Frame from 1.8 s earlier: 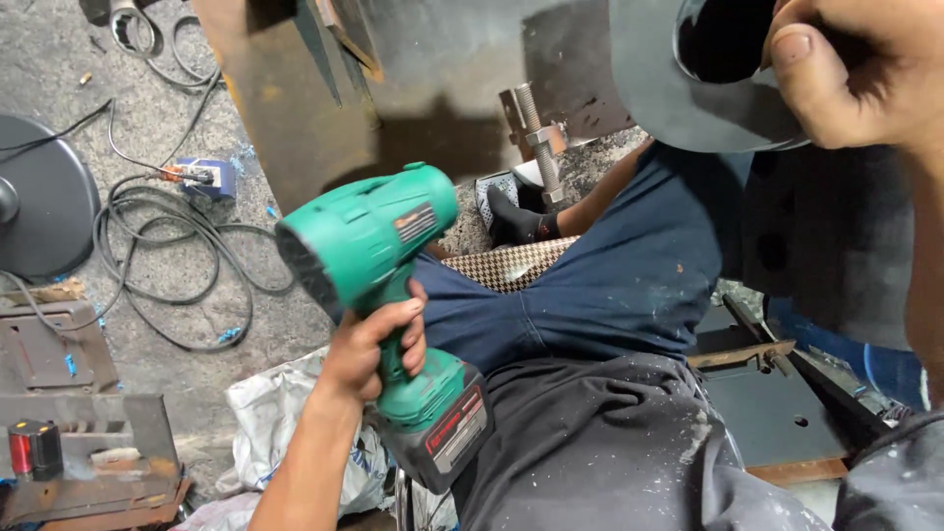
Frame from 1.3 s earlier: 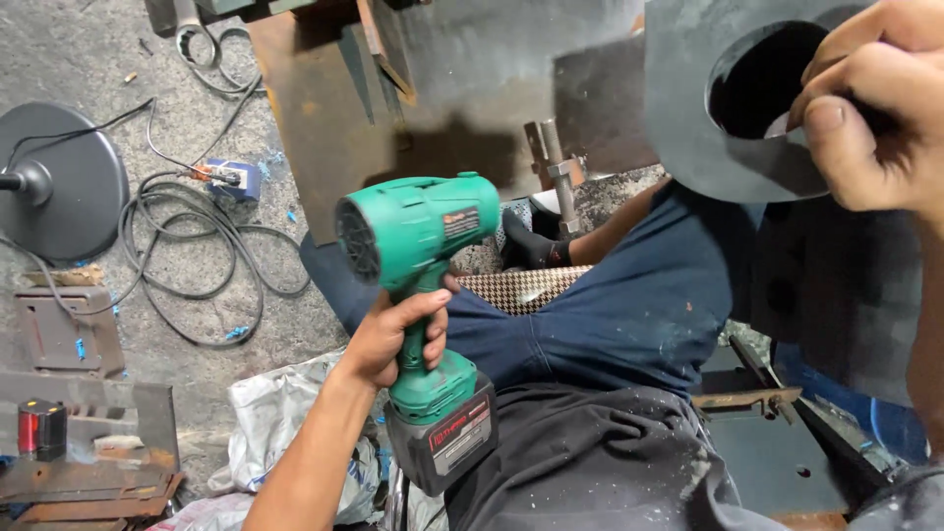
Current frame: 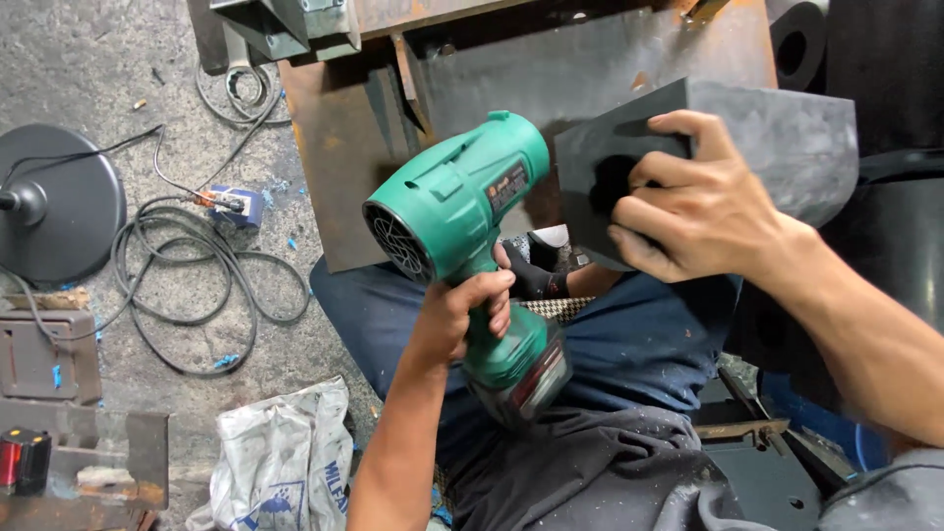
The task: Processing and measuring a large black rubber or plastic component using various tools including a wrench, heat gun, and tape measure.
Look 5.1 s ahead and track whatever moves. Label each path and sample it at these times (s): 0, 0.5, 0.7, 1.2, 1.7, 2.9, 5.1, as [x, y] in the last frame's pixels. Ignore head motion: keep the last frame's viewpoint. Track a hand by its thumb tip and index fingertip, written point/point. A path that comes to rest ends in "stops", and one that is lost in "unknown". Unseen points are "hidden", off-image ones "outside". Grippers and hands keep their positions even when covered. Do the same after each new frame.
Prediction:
green cordless blower gun: [472, 258] [376, 338] [421, 351] [351, 321] [373, 312] [708, 385] [127, 526]
black D-shaped rubber block: [715, 170] [663, 181] [654, 180] [638, 184] [681, 167] [775, 214] hidden
left hand: [503, 275]/[505, 259] [455, 361]/[457, 334] [477, 402]/[467, 368] [435, 359]/[435, 338] [448, 350]/[446, 335] [629, 401]/[617, 339] [145, 506]/[154, 473]
right hand: [614, 226]/[634, 219] [558, 234]/[573, 227] [560, 227]/[569, 213] [544, 226]/[550, 167] [536, 281]/[535, 225] [672, 257]/[715, 197] unknown

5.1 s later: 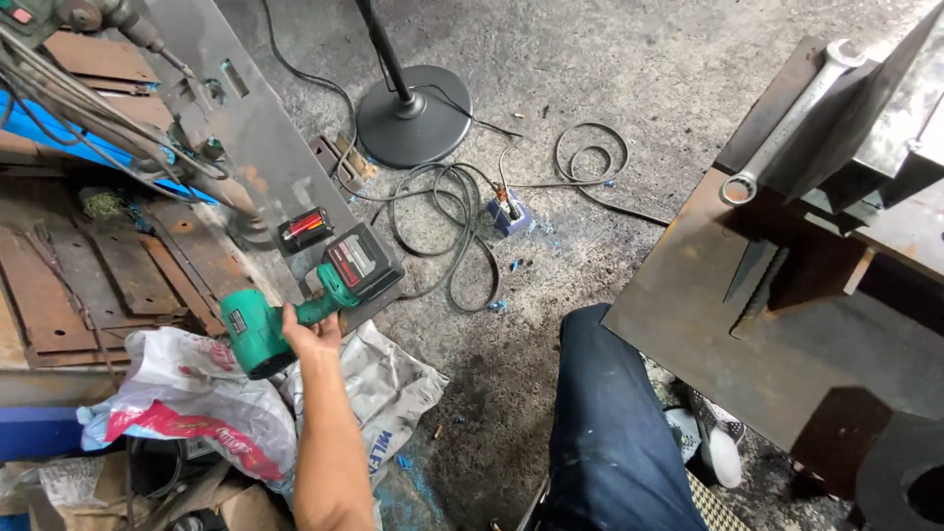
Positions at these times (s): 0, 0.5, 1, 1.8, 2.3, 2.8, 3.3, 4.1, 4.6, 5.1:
green cordless blower gun: [307, 308] [304, 283] [338, 262] stops
black D-shaped rubber block: hidden hidden hidden outside outside [929, 374] [926, 373] [870, 345] [863, 327] [921, 337]
left hand: [283, 302]/[303, 287] [304, 293]/[313, 293] [313, 269]/[322, 273] outside/[928, 483] outside/[913, 417] [843, 349]/[817, 327] [812, 346]/[777, 321] [751, 316]/[747, 323] [754, 305]/[745, 317] outside/[942, 20]

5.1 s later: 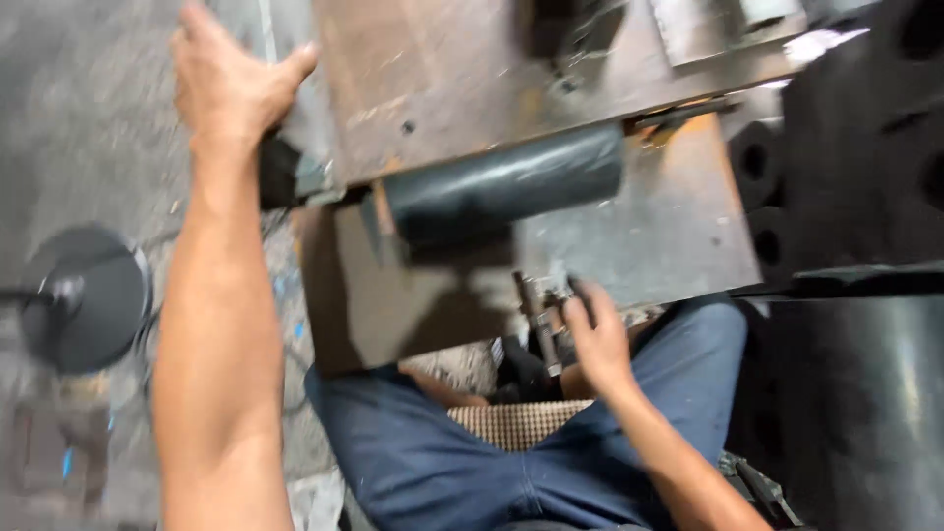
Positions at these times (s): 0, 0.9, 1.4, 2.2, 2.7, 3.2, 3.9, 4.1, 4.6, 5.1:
galvanized square-tube clamp block: [288, 111] [504, 233] [525, 236] [528, 226] stops
long steel clamping bolt: [543, 332] [555, 344] [553, 334] [550, 313] [546, 313] [541, 322] [545, 319] stops
left hand: [295, 46]/[198, 10] [512, 291]/[514, 206] [528, 271]/[554, 215] [494, 250]/[520, 215] [488, 253]/[531, 208] stops
right hand: [573, 300]/[579, 279] [572, 350]/[550, 368] [574, 349]/[552, 362] [578, 339]/[551, 360] [578, 338]/[546, 359] [572, 344]/[545, 352] [568, 346]/[551, 358] [580, 340]/[549, 347] [581, 339]/[542, 352] [577, 337]/[541, 352]

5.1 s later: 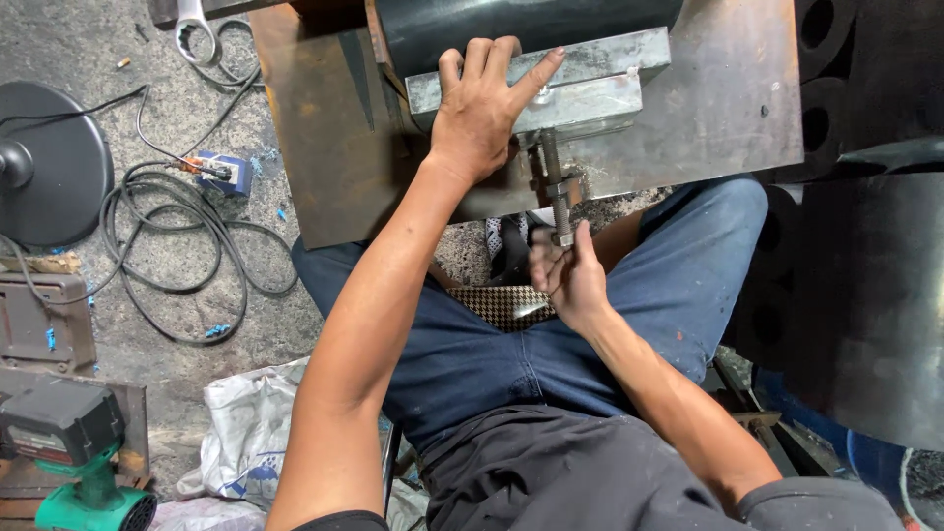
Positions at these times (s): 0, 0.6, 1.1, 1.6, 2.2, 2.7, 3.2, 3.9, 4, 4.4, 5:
galvanized square-tube clamp block: [541, 87] [538, 90] [538, 96] [532, 94] [538, 95] [551, 89] [530, 122] [529, 129] [532, 126] [537, 109] [537, 100]
long steel clamping bolt: [558, 189] [554, 189] [554, 191] [548, 184] [561, 198] [553, 235] stops
steel end plate with square tube: hidden hidden hidden hidden hidden hidden outside [738, 84] [709, 74] [694, 20] outside
left hand: [492, 110]/[560, 47] [490, 110]/[557, 51] [490, 108]/[556, 58] [478, 111]/[550, 60] [491, 126]/[558, 57] [562, 136]/[575, 45] [585, 85]/[575, 18] [583, 92]/[576, 28] [584, 92]/[578, 26] [581, 79]/[577, 11] [578, 69]/[573, 0]
right hand: [586, 224]/[545, 240] [553, 229]/[547, 230] [575, 220]/[541, 239] [567, 218]/[550, 231] [560, 218]/[553, 234] [624, 190]/[615, 198] outside [690, 117]/[709, 67] [660, 112]/[677, 64] [640, 52]/[685, 6] outside

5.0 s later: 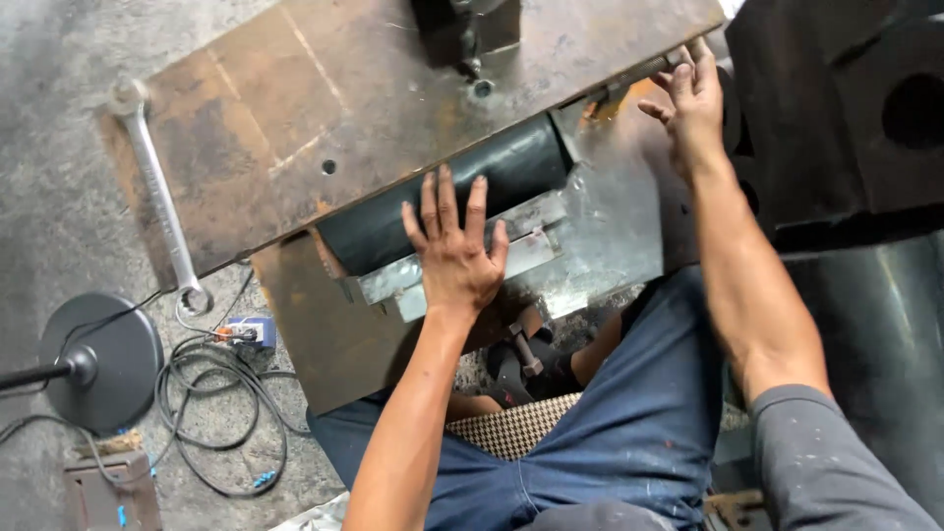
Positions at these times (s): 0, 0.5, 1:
dark hex-head clamping bolt: [646, 74] [646, 92] [638, 96]
right hand: [687, 64]/[701, 40] [678, 51]/[661, 69] [674, 66]/[667, 86]

